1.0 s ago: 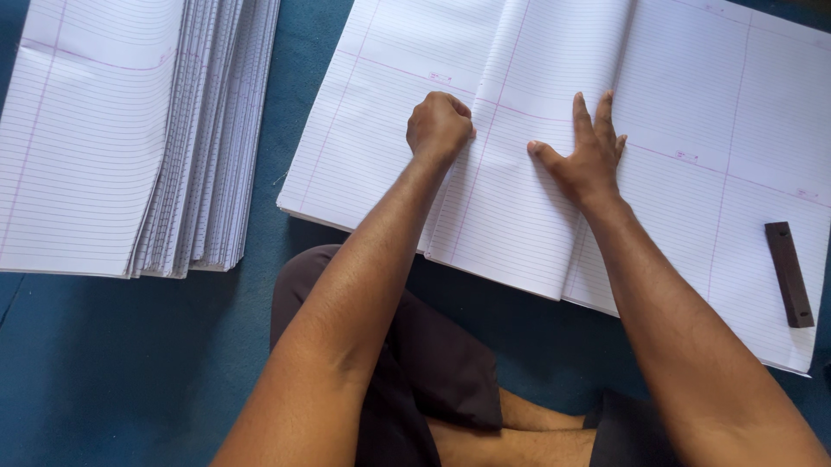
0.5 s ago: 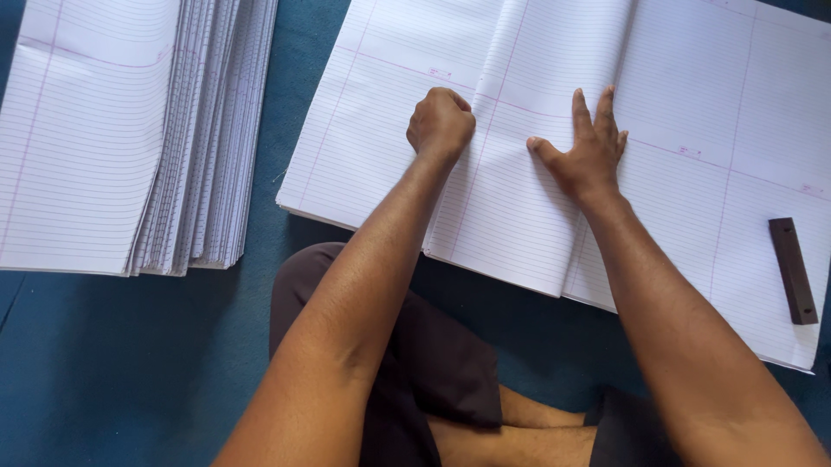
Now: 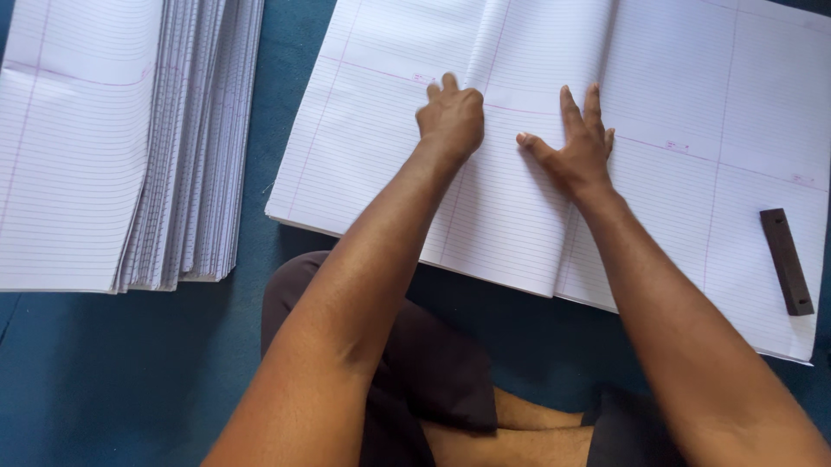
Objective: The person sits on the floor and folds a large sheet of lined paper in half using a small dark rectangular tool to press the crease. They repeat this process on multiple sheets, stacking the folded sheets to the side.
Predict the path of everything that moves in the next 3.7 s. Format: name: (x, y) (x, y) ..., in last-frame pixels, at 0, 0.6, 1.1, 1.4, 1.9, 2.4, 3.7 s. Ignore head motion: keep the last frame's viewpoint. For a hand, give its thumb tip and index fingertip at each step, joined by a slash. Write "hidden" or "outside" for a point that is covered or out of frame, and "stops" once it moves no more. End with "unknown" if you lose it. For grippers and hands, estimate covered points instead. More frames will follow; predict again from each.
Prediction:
small dark rectangular creasing tool: (786, 261) (786, 261) (794, 270) (723, 204) (661, 159) (576, 195) outside
left hand: (468, 116)/(474, 117) (491, 152)/(487, 126) (494, 154)/(512, 99) (497, 153)/(510, 102) (496, 150)/(506, 106) (492, 152)/(515, 94) (493, 139)/(518, 85)
right hand: (518, 140)/(569, 90) (751, 215)/(800, 178) (771, 259)/(803, 217) (706, 217)/(717, 175) (653, 182)/(636, 136) (580, 208)/(547, 199) (606, 33)/(600, 22)

